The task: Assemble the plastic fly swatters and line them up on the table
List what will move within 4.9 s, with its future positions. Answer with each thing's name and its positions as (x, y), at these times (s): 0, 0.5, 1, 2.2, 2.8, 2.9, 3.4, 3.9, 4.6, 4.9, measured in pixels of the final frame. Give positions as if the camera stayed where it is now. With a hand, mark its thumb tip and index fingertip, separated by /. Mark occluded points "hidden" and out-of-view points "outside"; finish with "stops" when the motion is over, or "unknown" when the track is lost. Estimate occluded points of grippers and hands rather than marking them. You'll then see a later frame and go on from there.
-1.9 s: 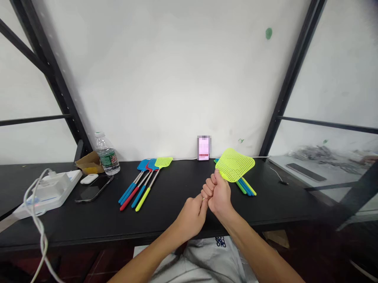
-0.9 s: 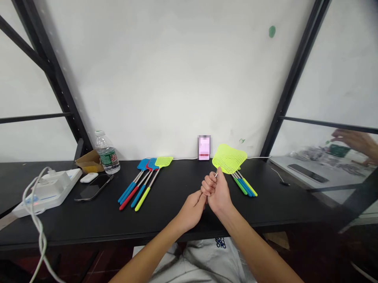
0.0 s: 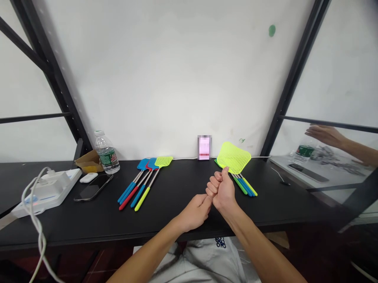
lime green swatter head: (234, 158) (237, 154) (268, 148) (248, 162) (220, 165) (221, 167) (214, 170) (197, 180) (217, 171) (229, 164)
metal swatter rod: (214, 189) (218, 188) (230, 187) (214, 187) (202, 191) (200, 193) (193, 197) (167, 234) (164, 234) (165, 230)
lime green handle grip: hidden hidden (188, 223) (196, 196) (189, 203) (187, 203) (184, 202) (179, 200) (178, 202) (175, 199)
left hand: (215, 194)/(207, 208) (218, 193)/(208, 210) (209, 188)/(199, 206) (199, 197)/(198, 205) (196, 204)/(187, 212) (194, 205)/(185, 214) (193, 204)/(185, 217) (188, 197)/(184, 209) (188, 199)/(183, 211) (185, 196)/(181, 208)
right hand: (228, 165)/(222, 182) (231, 163)/(224, 181) (260, 155)/(251, 173) (237, 163)/(233, 176) (213, 168)/(208, 178) (211, 168)/(207, 180) (201, 174)/(202, 187) (184, 189)/(187, 201) (208, 172)/(210, 182) (223, 169)/(229, 177)

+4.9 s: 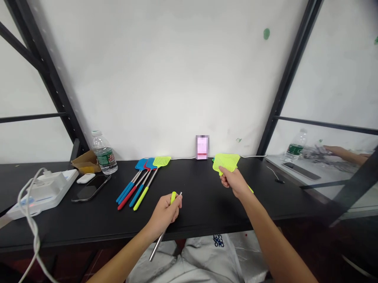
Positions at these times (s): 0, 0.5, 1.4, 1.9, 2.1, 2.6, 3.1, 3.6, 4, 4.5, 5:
lime green swatter head: (226, 163) (211, 175) (202, 172) (194, 175) (194, 174) (193, 174) (193, 174) (191, 174) (203, 171) (226, 165) (228, 165)
metal swatter rod: (164, 228) (166, 227) (168, 222) (170, 220) (170, 220) (170, 222) (170, 223) (170, 221) (184, 200) (197, 184) (198, 184)
lime green handle grip: (173, 197) (174, 198) (173, 198) (175, 198) (175, 198) (176, 198) (175, 199) (175, 197) (177, 200) (180, 194) (181, 196)
left hand: (183, 195)/(180, 207) (183, 194)/(181, 206) (185, 196)/(184, 202) (185, 197)/(185, 199) (184, 197)/(185, 199) (186, 198)/(186, 200) (186, 198)/(186, 201) (185, 196)/(182, 205) (187, 197)/(187, 204) stops
right hand: (220, 167)/(226, 176) (213, 179)/(215, 183) (199, 181)/(198, 181) (191, 180)/(193, 184) (191, 180)/(193, 186) (191, 181)/(194, 187) (189, 184)/(193, 190) (185, 186)/(189, 195) (190, 180)/(198, 191) (211, 167)/(216, 178) (214, 165)/(219, 177)

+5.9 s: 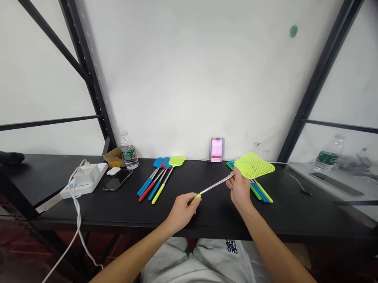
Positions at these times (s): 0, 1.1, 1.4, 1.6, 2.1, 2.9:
lime green swatter head: (254, 166) (232, 167) (231, 167) (230, 167) (241, 163) (217, 154)
metal swatter rod: (217, 184) (208, 189) (208, 188) (207, 189) (213, 185) (198, 175)
lime green handle grip: (197, 197) (196, 201) (196, 201) (197, 200) (198, 200) (184, 193)
left hand: (201, 198)/(201, 206) (203, 202)/(199, 210) (202, 202)/(200, 210) (202, 201)/(200, 210) (202, 201)/(201, 208) (190, 192)/(187, 201)
right hand: (235, 168)/(235, 178) (214, 174)/(220, 185) (212, 174)/(219, 186) (209, 177)/(215, 191) (219, 170)/(226, 183) (224, 168)/(226, 181)

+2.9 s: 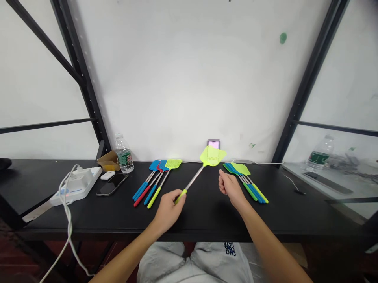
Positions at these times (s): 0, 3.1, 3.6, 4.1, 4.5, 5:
lime green swatter head: (213, 156) (179, 164) stops
metal swatter rod: (194, 178) (171, 179) stops
lime green handle grip: (181, 196) (162, 198) stops
lime green swatter head: (242, 168) (242, 168) (242, 168) (261, 148) (228, 174) (230, 177)
metal swatter handle with lime grip: (257, 189) (257, 189) (252, 183) (230, 178) (196, 198) (193, 197)
left hand: (186, 194)/(183, 204) (167, 190)/(164, 193) (173, 191)/(173, 194) (183, 200)/(181, 204) (191, 206)/(189, 201) (188, 203)/(188, 204)
right hand: (220, 170)/(223, 183) (259, 171)/(264, 173) (249, 183)/(254, 188) (237, 168)/(236, 172) (200, 182)/(197, 195) (208, 179)/(201, 191)

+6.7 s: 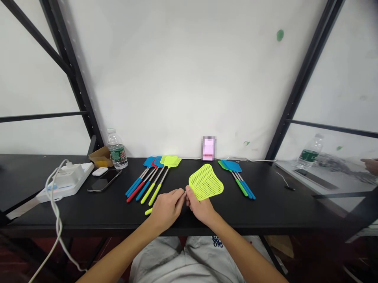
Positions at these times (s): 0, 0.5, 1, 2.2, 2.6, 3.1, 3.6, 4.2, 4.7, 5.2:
lime green swatter head: (206, 182) (208, 182) hidden (240, 153) (215, 177) (207, 184) stops
metal swatter handle with lime grip: (167, 203) (166, 203) (173, 200) (175, 255) (176, 236) (176, 225) (169, 206) (164, 201) (176, 191) (190, 181)
left hand: (183, 196)/(182, 203) (185, 196)/(180, 203) (184, 196)/(178, 208) (194, 215)/(182, 240) (190, 202)/(186, 219) (186, 196)/(183, 207) (167, 182)/(169, 188) (166, 182)/(165, 191) (175, 172)/(176, 179) (188, 162)/(189, 169)

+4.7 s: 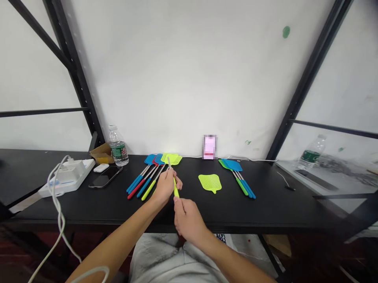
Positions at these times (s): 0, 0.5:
metal swatter handle with lime grip: (175, 189) (190, 179)
left hand: (175, 170)/(176, 178) (188, 161)/(189, 168)
right hand: (175, 197)/(171, 215) (191, 186)/(193, 197)

